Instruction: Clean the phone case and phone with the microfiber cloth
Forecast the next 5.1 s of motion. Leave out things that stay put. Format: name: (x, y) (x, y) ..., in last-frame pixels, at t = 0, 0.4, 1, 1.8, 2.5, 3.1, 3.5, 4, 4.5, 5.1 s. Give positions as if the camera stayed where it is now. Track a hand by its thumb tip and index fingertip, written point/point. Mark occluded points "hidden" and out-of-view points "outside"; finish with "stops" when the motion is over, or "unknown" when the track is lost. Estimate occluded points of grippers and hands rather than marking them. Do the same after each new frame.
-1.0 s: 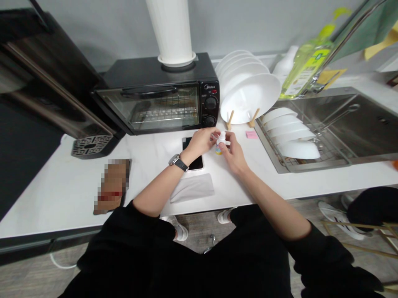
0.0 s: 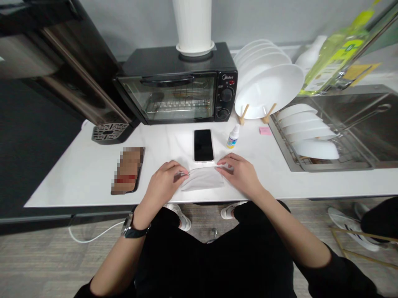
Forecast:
small white spray bottle: (233, 137) (233, 137) (233, 137) (233, 137) (233, 137) (233, 137) (233, 137) (239, 141) (236, 169) hidden
gray microfiber cloth: (203, 179) (204, 172) (208, 185) (215, 186) (209, 183) (208, 182) stops
left hand: (186, 176)/(186, 175) (189, 168)/(187, 170) (194, 197)/(192, 193) (203, 186)/(209, 180) (199, 194)/(204, 175) (199, 186)/(201, 164) (203, 194)/(207, 170) (204, 195)/(211, 171) (194, 180)/(200, 168) (194, 179)/(198, 164)
right hand: (218, 168)/(217, 168) (221, 162)/(222, 165) (229, 196)/(229, 200) (230, 178)/(222, 176) (218, 186)/(213, 170) (212, 180)/(208, 161) (241, 145)/(244, 135) (233, 139)/(231, 132) (229, 162)/(224, 145) (222, 170)/(205, 167)

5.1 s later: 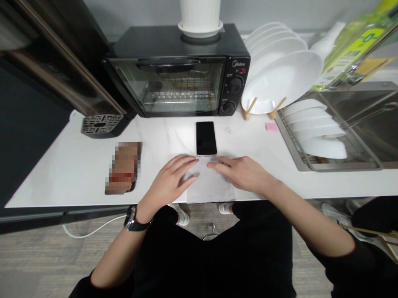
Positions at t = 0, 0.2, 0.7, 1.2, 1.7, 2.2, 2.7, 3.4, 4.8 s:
small white spray bottle: hidden hidden hidden (256, 142) (269, 127) stops
black smartphone: (206, 137) (206, 137) (206, 137) (206, 137) (206, 133) (208, 129) (212, 124) (210, 125) (216, 136)
clear phone case: (206, 139) (206, 139) (206, 139) (206, 139) (206, 135) (208, 130) (212, 125) (210, 127) (216, 137)
left hand: (197, 178)/(200, 162) (193, 174)/(199, 161) (189, 171)/(197, 160) (189, 166)/(193, 153) (214, 141)/(198, 118) (204, 141)/(208, 119) (218, 139)/(210, 112) (215, 141)/(212, 114) (218, 151)/(219, 119)
right hand: (226, 168)/(208, 165) (227, 168)/(211, 168) (228, 166)/(209, 164) (249, 146)/(247, 128) (266, 135)/(299, 111) (229, 125)/(224, 118) (223, 126)/(213, 123) (225, 132)/(213, 124) (230, 119)/(218, 122)

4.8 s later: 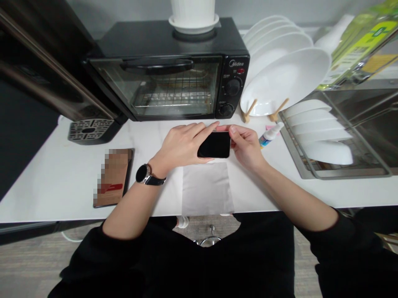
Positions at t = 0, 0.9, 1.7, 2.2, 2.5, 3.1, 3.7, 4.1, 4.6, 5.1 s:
gray microfiber cloth: (207, 188) (207, 188) (207, 188) (207, 188) (207, 188) (207, 188) (207, 188) (207, 188) (210, 186) (222, 140)
black smartphone: (213, 145) (210, 135) (201, 123) (184, 108) (201, 131) (204, 135) (204, 137) (200, 143) stops
clear phone case: (213, 147) (211, 138) (214, 140) (217, 148) (218, 149) (216, 150) (214, 152) (205, 147) (202, 136) (202, 145)
left hand: (215, 158)/(216, 124) (214, 153)/(213, 117) (215, 140)/(204, 105) (200, 122)/(189, 92) (209, 143)/(202, 118) (211, 148)/(207, 126) (211, 147)/(209, 132) (201, 120)/(226, 127) (195, 113)/(210, 108) (203, 122)/(218, 120)
right hand: (227, 126)/(215, 128) (224, 138)/(217, 115) (221, 140)/(220, 112) (237, 136)/(231, 118) (237, 137)/(231, 119) (234, 136)/(227, 120) (230, 139)/(223, 123) (224, 138)/(217, 115) (218, 183)/(215, 179) (223, 134)/(219, 133)

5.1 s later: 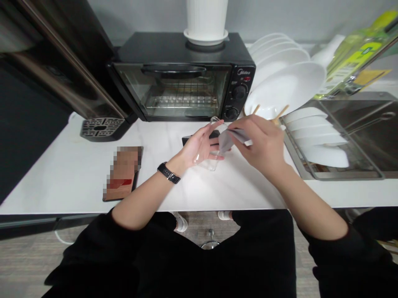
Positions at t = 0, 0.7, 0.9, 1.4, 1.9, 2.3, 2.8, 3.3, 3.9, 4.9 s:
gray microfiber cloth: (230, 139) (215, 133) (219, 130) (200, 155) (210, 149) (223, 137) (219, 141) (207, 161) (216, 155) (224, 137)
clear phone case: (209, 145) (211, 147) (213, 149) (205, 136) (202, 135) (212, 146) (214, 152) (209, 139) (204, 136) (215, 154)
left hand: (210, 124)/(224, 122) (209, 126)/(224, 125) (213, 128)/(227, 130) (196, 113)/(209, 110) (191, 115)/(203, 110) (208, 121)/(220, 119) (213, 128)/(231, 132) (201, 118)/(213, 116) (193, 114)/(205, 111) (215, 129)/(230, 133)
right hand: (231, 133)/(227, 132) (218, 135)/(209, 131) (223, 128)/(216, 127) (200, 159)/(197, 162) (212, 151)/(209, 157) (224, 134)/(218, 137) (217, 136)/(213, 137) (201, 160)/(198, 162) (211, 153)/(210, 158) (223, 132)/(220, 135)

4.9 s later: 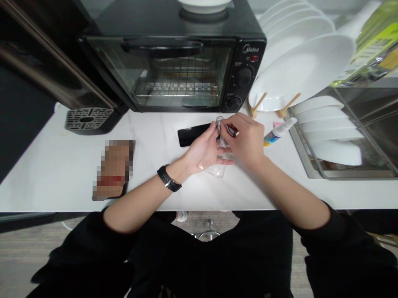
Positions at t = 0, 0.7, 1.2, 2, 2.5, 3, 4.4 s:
gray microfiber cloth: (224, 131) (209, 153) (209, 160) (216, 145) (228, 131) (213, 144) (222, 137)
clear phone case: (214, 149) (211, 138) (207, 136) (206, 136) (217, 147) (214, 142) (213, 143)
left hand: (214, 121)/(231, 126) (202, 115)/(217, 112) (197, 112)/(210, 110) (196, 112)/(210, 109) (211, 120)/(226, 120) (205, 119)/(221, 115) (206, 117)/(221, 115)
right hand: (223, 124)/(219, 128) (203, 150)/(201, 154) (205, 161)/(206, 167) (216, 142)/(213, 145) (227, 127)/(225, 128) (208, 142)/(205, 142) (226, 135)/(221, 138)

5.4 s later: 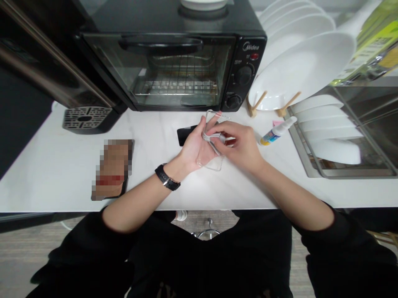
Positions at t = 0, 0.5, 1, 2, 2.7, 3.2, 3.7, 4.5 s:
gray microfiber cloth: (214, 139) (207, 154) (210, 154) (218, 140) (209, 160) (212, 148) (224, 134) (212, 147)
clear phone case: (213, 141) (205, 131) (202, 131) (215, 146) (204, 135) (201, 130) (213, 142) (208, 139)
left hand: (205, 116)/(222, 112) (190, 108)/(205, 104) (187, 106)/(202, 102) (212, 119)/(230, 122) (191, 107)/(206, 105) (188, 106)/(203, 102) (208, 114)/(224, 112) (203, 115)/(219, 110)
right hand: (213, 138)/(206, 137) (198, 159)/(196, 155) (213, 153)/(210, 157) (217, 129)/(213, 130) (205, 159)/(205, 167) (215, 144)/(213, 149) (228, 124)/(224, 125) (204, 142)/(199, 140)

